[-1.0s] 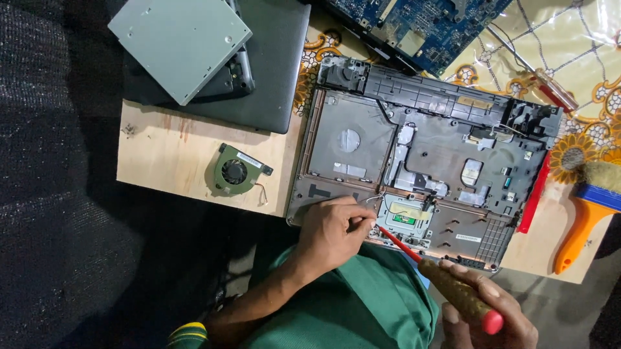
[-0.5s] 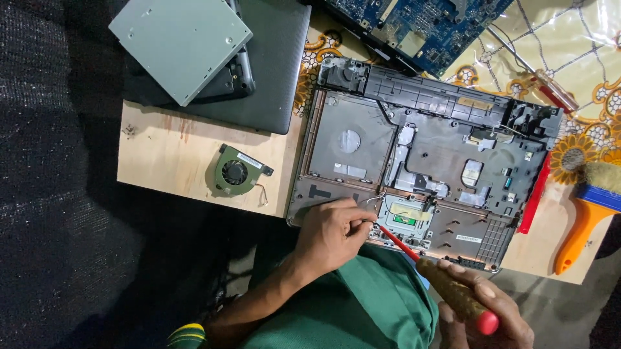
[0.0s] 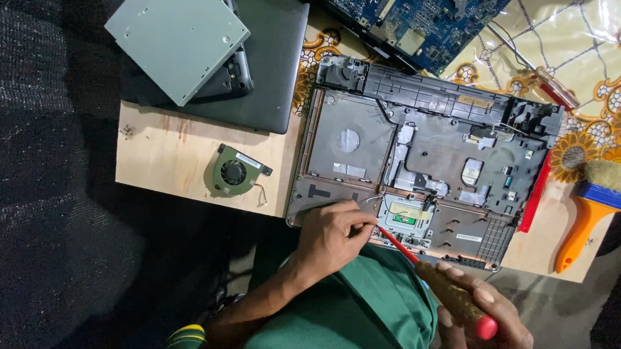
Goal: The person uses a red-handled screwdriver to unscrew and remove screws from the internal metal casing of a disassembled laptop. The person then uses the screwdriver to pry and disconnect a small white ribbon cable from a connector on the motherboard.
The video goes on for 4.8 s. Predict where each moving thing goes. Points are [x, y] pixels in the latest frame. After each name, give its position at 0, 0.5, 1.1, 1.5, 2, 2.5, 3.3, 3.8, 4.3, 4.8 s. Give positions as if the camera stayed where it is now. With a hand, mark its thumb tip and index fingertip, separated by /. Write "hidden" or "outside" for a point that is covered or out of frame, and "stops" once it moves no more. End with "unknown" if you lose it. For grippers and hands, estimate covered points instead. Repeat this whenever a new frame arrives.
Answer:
red screwdriver with tape-wrapped handle: [439, 282] [428, 284] [426, 285] [423, 287] [418, 287] [424, 283] [419, 283] [421, 279] [413, 285] [415, 282]
left hand: [374, 224]/[377, 222] [372, 226]/[375, 222] [370, 229]/[374, 220] [372, 226]/[375, 218] [370, 229]/[375, 222] [373, 231]/[375, 220] [376, 230]/[375, 220] [375, 230]/[374, 222] [374, 230]/[374, 222] [377, 232]/[357, 217]
right hand: [446, 309]/[478, 286] [432, 313]/[448, 268] [454, 336]/[463, 297] [418, 308]/[461, 284] [421, 317]/[426, 293] [418, 305]/[460, 291] [473, 305]/[475, 307] [454, 317]/[456, 286] [429, 335]/[443, 296] [439, 331]/[443, 288]

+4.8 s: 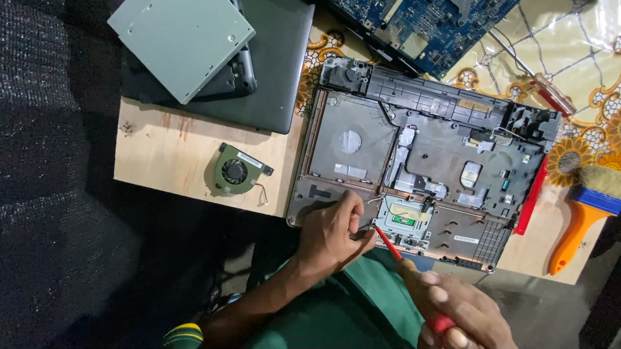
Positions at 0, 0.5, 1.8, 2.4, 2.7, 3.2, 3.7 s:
red screwdriver with tape-wrapped handle: [414, 283] [422, 281] [403, 282] [458, 297] [601, 319] [578, 195] [566, 180]
right hand: [438, 332]/[442, 289] [470, 298]/[443, 279] [409, 323]/[412, 280] [495, 333]/[470, 297] [591, 282]/outside [561, 198]/[591, 187] [560, 197]/[583, 170]

